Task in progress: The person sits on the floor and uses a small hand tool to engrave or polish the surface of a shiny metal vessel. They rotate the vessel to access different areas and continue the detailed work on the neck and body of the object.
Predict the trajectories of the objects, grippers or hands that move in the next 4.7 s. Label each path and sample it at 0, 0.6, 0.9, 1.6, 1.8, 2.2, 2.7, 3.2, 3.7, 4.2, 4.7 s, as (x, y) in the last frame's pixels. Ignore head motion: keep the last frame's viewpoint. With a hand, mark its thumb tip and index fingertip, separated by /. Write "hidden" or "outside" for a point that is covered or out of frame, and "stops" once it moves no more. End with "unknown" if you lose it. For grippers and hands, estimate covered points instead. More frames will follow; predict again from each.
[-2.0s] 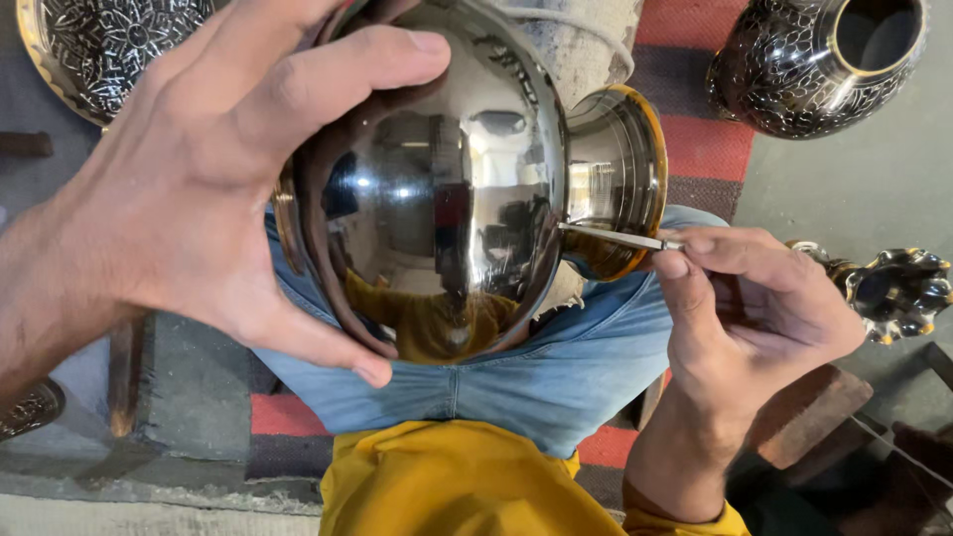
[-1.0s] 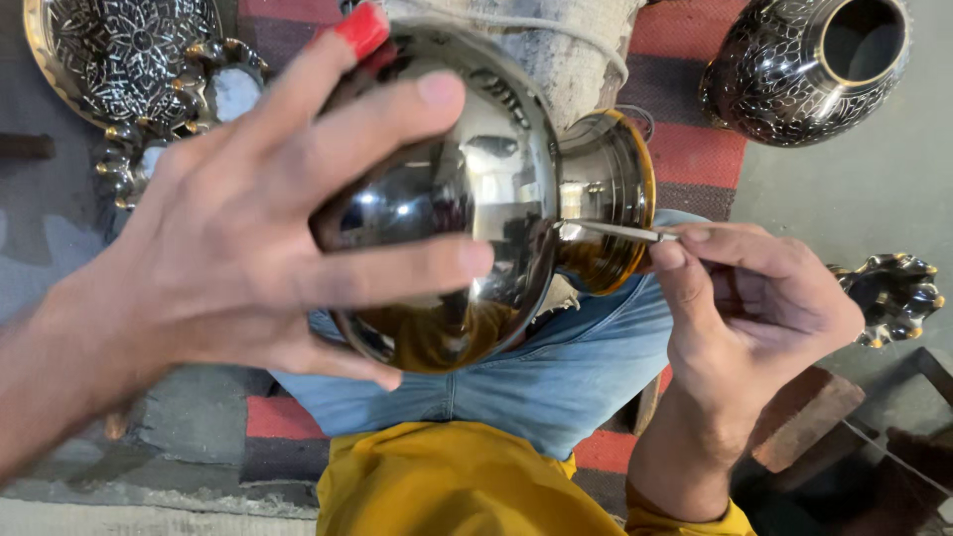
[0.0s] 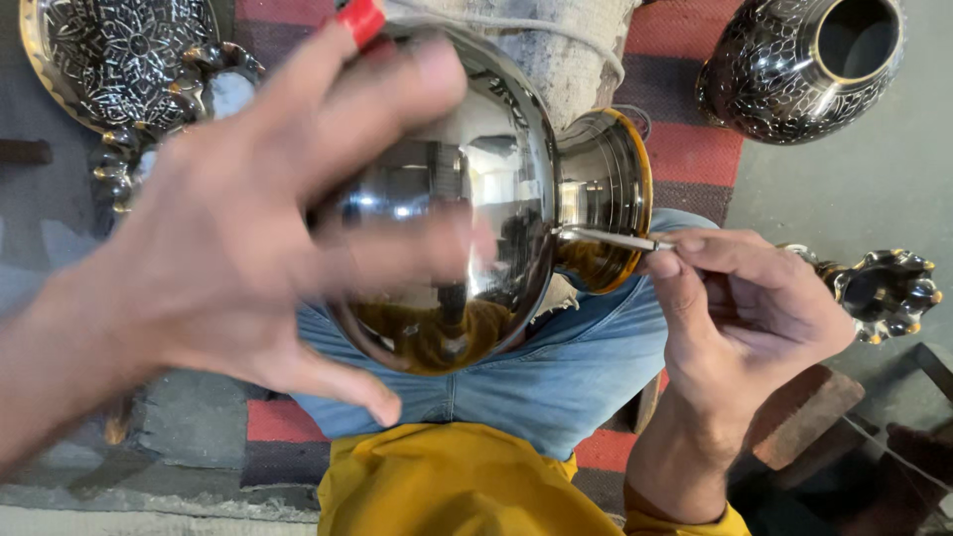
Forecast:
shiny plain metal vase: (454, 198) (457, 199) (458, 193) (469, 185) (477, 188) (515, 194) (499, 188) (493, 195) (494, 187) stops
thin metal engraving tool: (622, 240) (625, 236) (618, 255) (622, 253) (635, 246) (657, 245) (644, 245) stops
left hand: (385, 397)/(476, 205) (399, 370)/(482, 142) (397, 354)/(453, 74) (417, 361)/(489, 103) (431, 356)/(502, 101) (471, 343)/(558, 98) (410, 369)/(494, 216) (365, 325)/(488, 236) (399, 342)/(485, 168) (399, 361)/(470, 95) (394, 339)/(481, 139)
right hand: (662, 250)/(694, 249) (662, 248)/(700, 244) (653, 270)/(688, 266) (659, 265)/(692, 274) (669, 255)/(702, 265) (699, 257)/(725, 264) (664, 257)/(705, 259) stops

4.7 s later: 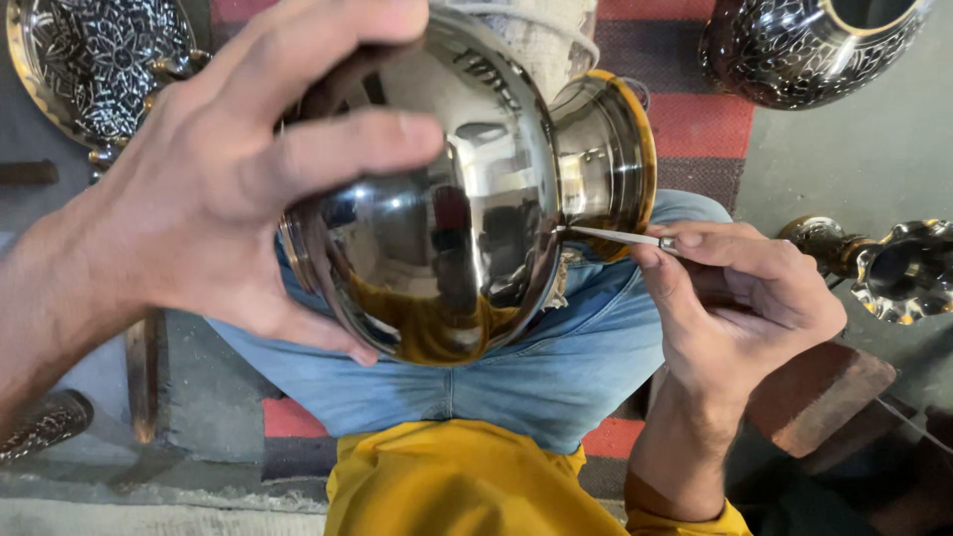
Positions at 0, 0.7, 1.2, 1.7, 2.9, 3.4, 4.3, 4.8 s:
left hand: (364, 350)/(415, 142) (358, 360)/(416, 80) (358, 358)/(440, 150) (360, 363)/(443, 140) (334, 352)/(478, 167) (350, 369)/(456, 111) (369, 342)/(424, 68) (378, 358)/(455, 145)
right hand: (649, 242)/(697, 247) (649, 238)/(696, 240) (650, 236)/(696, 242) (650, 238)/(692, 241) (654, 228)/(700, 228) (650, 231)/(687, 240) (649, 233)/(686, 237) (654, 238)/(698, 238)

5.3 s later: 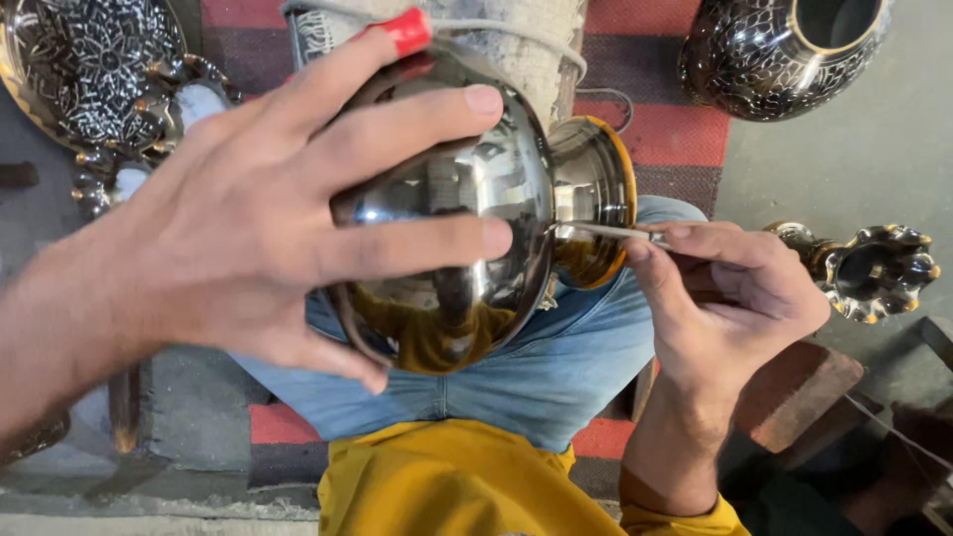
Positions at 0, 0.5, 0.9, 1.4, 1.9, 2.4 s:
thin metal engraving tool: (621, 232) (615, 239) (613, 246) (620, 240) (655, 240) (640, 232)
left hand: (354, 373)/(482, 236) (387, 359)/(452, 102) (391, 340)/(423, 44) (390, 335)/(415, 34) (385, 358)/(419, 145) (357, 366)/(452, 262)
right hand: (639, 242)/(678, 246) (639, 249)/(675, 251) (636, 255)/(672, 258) (640, 254)/(675, 258) (666, 245)/(712, 246) (648, 235)/(682, 243)

